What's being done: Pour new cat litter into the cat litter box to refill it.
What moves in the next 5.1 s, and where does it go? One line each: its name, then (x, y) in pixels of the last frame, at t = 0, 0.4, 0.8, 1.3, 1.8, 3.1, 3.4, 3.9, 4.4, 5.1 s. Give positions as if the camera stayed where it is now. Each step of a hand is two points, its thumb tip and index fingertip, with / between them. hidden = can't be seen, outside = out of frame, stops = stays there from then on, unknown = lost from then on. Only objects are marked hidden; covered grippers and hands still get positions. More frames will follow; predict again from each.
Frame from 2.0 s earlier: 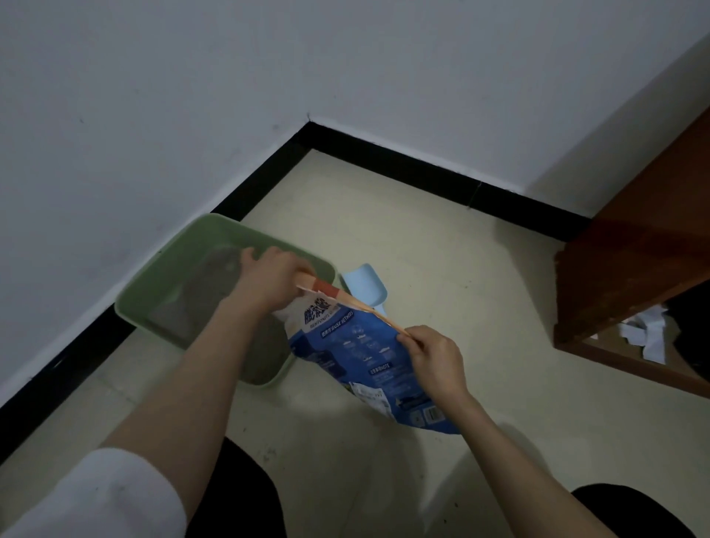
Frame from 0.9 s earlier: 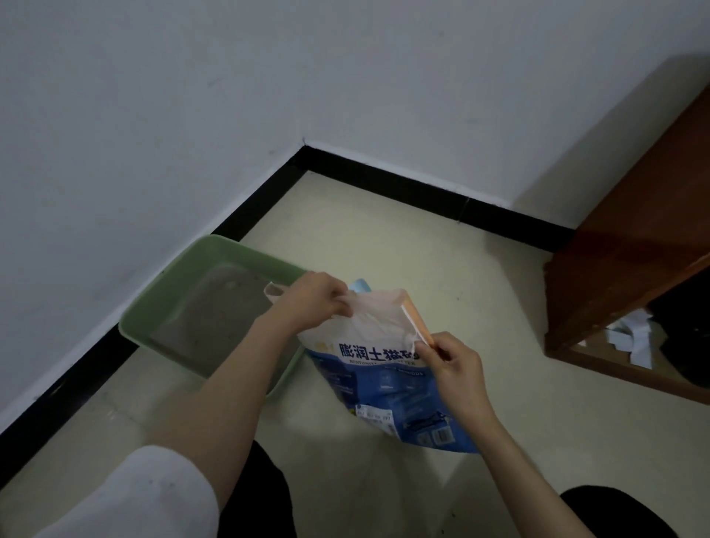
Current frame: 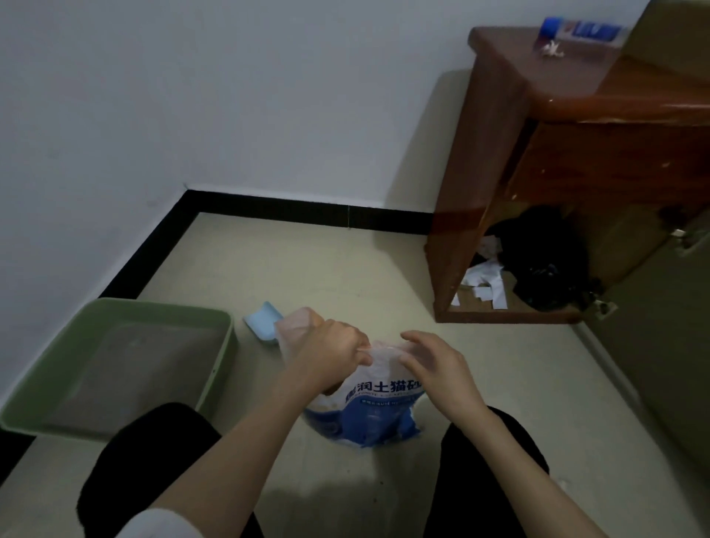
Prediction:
blue and white cat litter bag: (366, 399) (358, 399) (355, 407) (315, 424) (143, 466) hidden hidden hidden hidden hidden
left hand: (372, 349)/(359, 351) (327, 374)/(333, 352) (309, 375)/(318, 360) (200, 480)/(191, 482) outside unknown
right hand: (401, 353)/(400, 335) (387, 339)/(384, 338) (345, 381)/(344, 377) (329, 351)/(336, 362) (92, 303)/(64, 302) unknown

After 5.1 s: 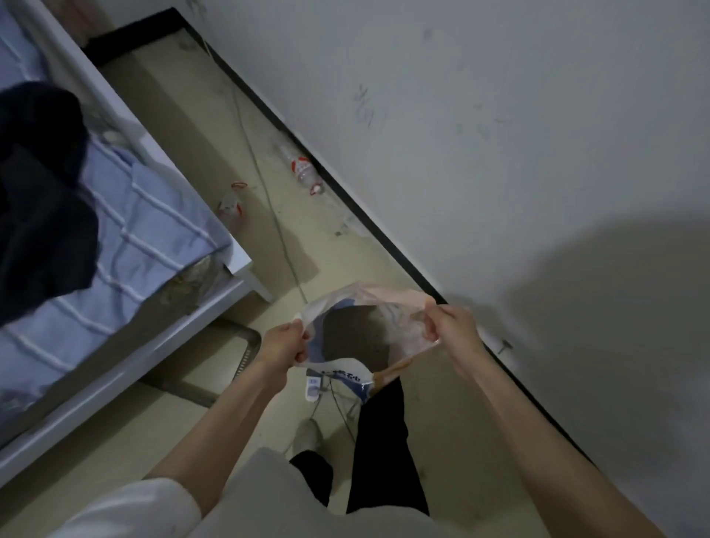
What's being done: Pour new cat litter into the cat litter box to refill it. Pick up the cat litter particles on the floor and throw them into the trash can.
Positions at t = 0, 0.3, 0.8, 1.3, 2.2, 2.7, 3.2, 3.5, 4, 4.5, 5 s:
blue and white cat litter bag: (361, 338) (363, 271) (362, 235) (362, 232) (364, 235) (364, 235) hidden hidden hidden hidden hidden
left hand: (298, 320)/(310, 335) (316, 265)/(327, 268) (341, 236)/(348, 236) (344, 233)/(341, 236) (342, 254)/(341, 233) (663, 405)/(670, 363) outside outside outside unknown
right hand: (427, 303)/(425, 326) (404, 225)/(406, 237) (382, 210)/(379, 214) (385, 218)/(385, 213) (379, 245)/(422, 220) (693, 452)/outside outside outside outside unknown

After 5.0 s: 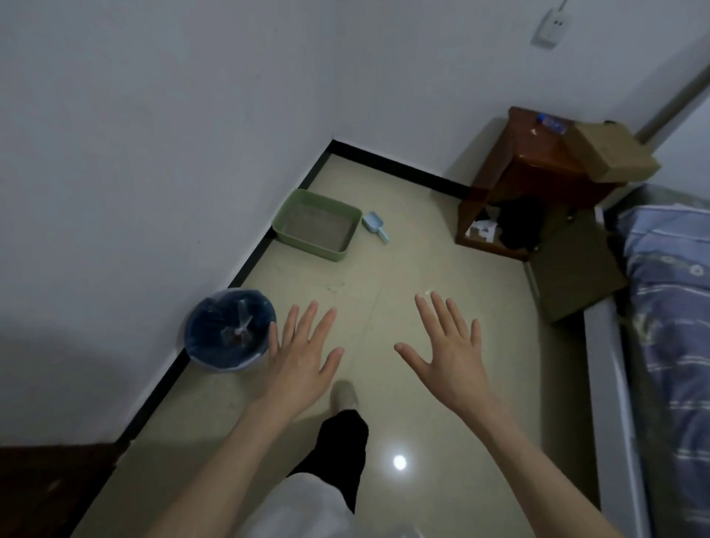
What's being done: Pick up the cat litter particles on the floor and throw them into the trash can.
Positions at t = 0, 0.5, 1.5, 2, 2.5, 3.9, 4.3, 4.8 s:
left hand: (340, 345)/(330, 302) (386, 193)/(370, 179) (368, 177)/(341, 185) (344, 251)/(323, 252) (333, 304)/(320, 301) (333, 305)/(329, 306) stops
right hand: (398, 339)/(420, 290) (429, 188)/(438, 159) (389, 158)/(369, 152) (350, 237)/(335, 226) (343, 282)/(333, 278) (341, 281)/(340, 285) (348, 272)/(347, 272) (344, 280)/(347, 282)

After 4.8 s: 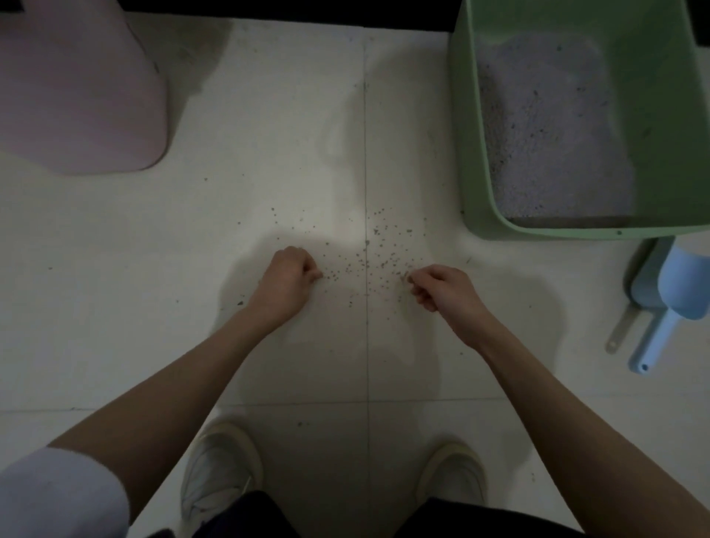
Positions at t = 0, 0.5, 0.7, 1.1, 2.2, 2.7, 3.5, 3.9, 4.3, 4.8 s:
left hand: (317, 265)/(313, 271) (302, 275)/(315, 277) (334, 277)/(323, 267) (338, 270)/(334, 274) (331, 269)/(327, 269) (334, 268)/(333, 270) (293, 217)/(276, 208) (283, 207)/(269, 203) (280, 205)/(273, 209) (289, 220)/(300, 219)
right hand: (411, 275)/(407, 286) (403, 271)/(405, 274) (404, 271)/(400, 277) (421, 288)/(411, 282) (417, 272)/(412, 276) (390, 265)/(393, 268) (405, 228)/(416, 224) (405, 223)/(405, 229) (374, 219)/(371, 221) (391, 231)/(390, 237)

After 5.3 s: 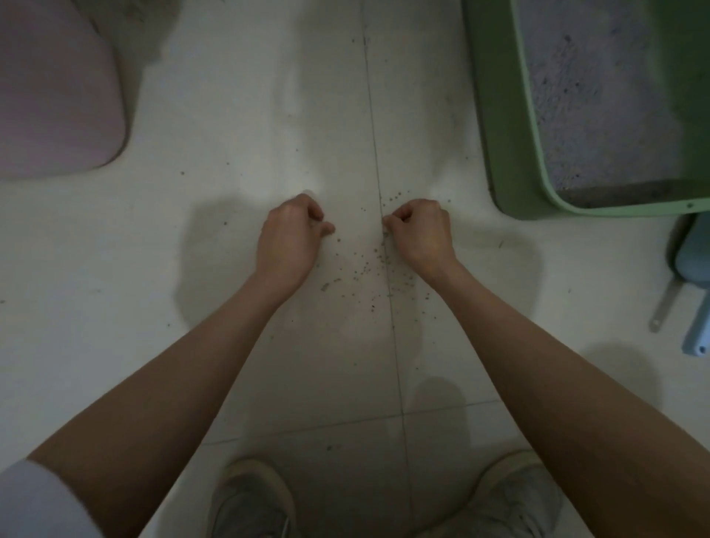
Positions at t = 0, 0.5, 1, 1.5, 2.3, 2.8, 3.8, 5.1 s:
left hand: (330, 219)/(318, 213) (328, 222)/(329, 216) (342, 232)/(336, 231) (337, 238)/(347, 240) (369, 243)/(362, 240) (366, 225)/(362, 230) (342, 250)/(336, 248) (364, 272)/(357, 271)
right hand: (387, 213)/(388, 221) (411, 248)/(406, 238) (386, 254)/(390, 257) (404, 249)/(397, 249) (418, 233)/(420, 237) (387, 238)/(388, 236) (441, 247)/(431, 256) (465, 267)/(466, 257)

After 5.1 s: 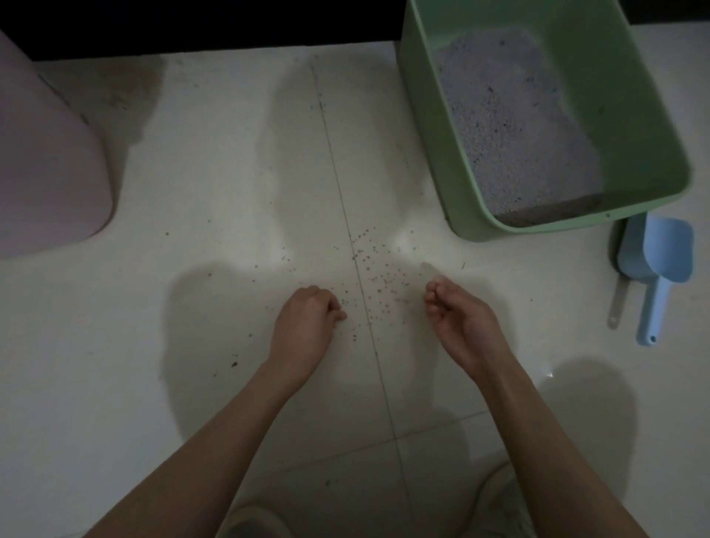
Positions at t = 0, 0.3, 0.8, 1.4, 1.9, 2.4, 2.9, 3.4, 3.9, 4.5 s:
left hand: (342, 304)/(336, 305) (333, 287)/(333, 297) (306, 297)/(316, 302) (344, 295)/(338, 298) (323, 283)/(330, 280) (350, 282)/(344, 286) (323, 278)/(333, 276) (352, 295)/(344, 295) (333, 266)/(341, 276) (355, 252)/(348, 246)
right hand: (431, 289)/(430, 280) (413, 301)/(416, 300) (402, 294)/(399, 297) (388, 288)/(394, 287) (398, 280)/(391, 289) (393, 289)/(395, 289) (409, 277)/(408, 277) (375, 262)/(376, 260) (371, 257)/(370, 260) (379, 255)/(375, 253)

